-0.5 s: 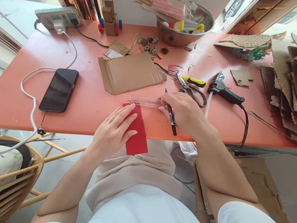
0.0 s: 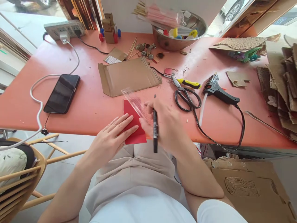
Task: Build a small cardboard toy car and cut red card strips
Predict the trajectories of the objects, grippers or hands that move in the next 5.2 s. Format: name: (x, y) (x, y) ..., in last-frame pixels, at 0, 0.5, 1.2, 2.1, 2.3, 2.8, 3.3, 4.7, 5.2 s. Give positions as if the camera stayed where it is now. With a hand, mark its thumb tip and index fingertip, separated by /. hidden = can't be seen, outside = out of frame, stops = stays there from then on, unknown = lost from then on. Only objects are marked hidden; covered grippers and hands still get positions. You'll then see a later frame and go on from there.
clear plastic ruler: (138, 111) (129, 112) (127, 117) (124, 118) stops
black marker pen: (155, 125) (137, 124) (156, 140) (154, 144) stops
left hand: (123, 136)/(138, 126) (122, 136)/(125, 115) (130, 126)/(133, 112) (126, 129)/(129, 111) (126, 129)/(129, 111) (127, 130)/(129, 106) (126, 128)/(130, 103) (126, 127)/(129, 105) (127, 127)/(129, 116)
right hand: (142, 115)/(149, 116) (129, 111)/(131, 113) (143, 135)/(145, 135) (139, 137)/(142, 137) (139, 137)/(144, 139) (136, 137)/(143, 138) (138, 133)/(142, 137) stops

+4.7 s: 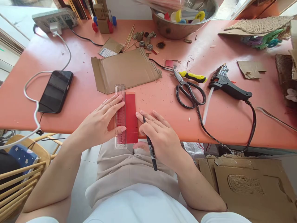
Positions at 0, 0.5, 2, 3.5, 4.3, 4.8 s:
black marker pen: (150, 144) (150, 144) (150, 144) (150, 144) (150, 144) (157, 92)
left hand: (123, 126)/(126, 103) (123, 126)/(127, 114) (122, 126)/(125, 116) (125, 127)/(125, 115) (125, 127)/(124, 113) (126, 125)/(124, 109)
right hand: (135, 134)/(139, 137) (134, 134)/(138, 138) (135, 133)/(139, 137) (135, 134)/(138, 137) (133, 136)/(138, 137) (133, 78)/(130, 99)

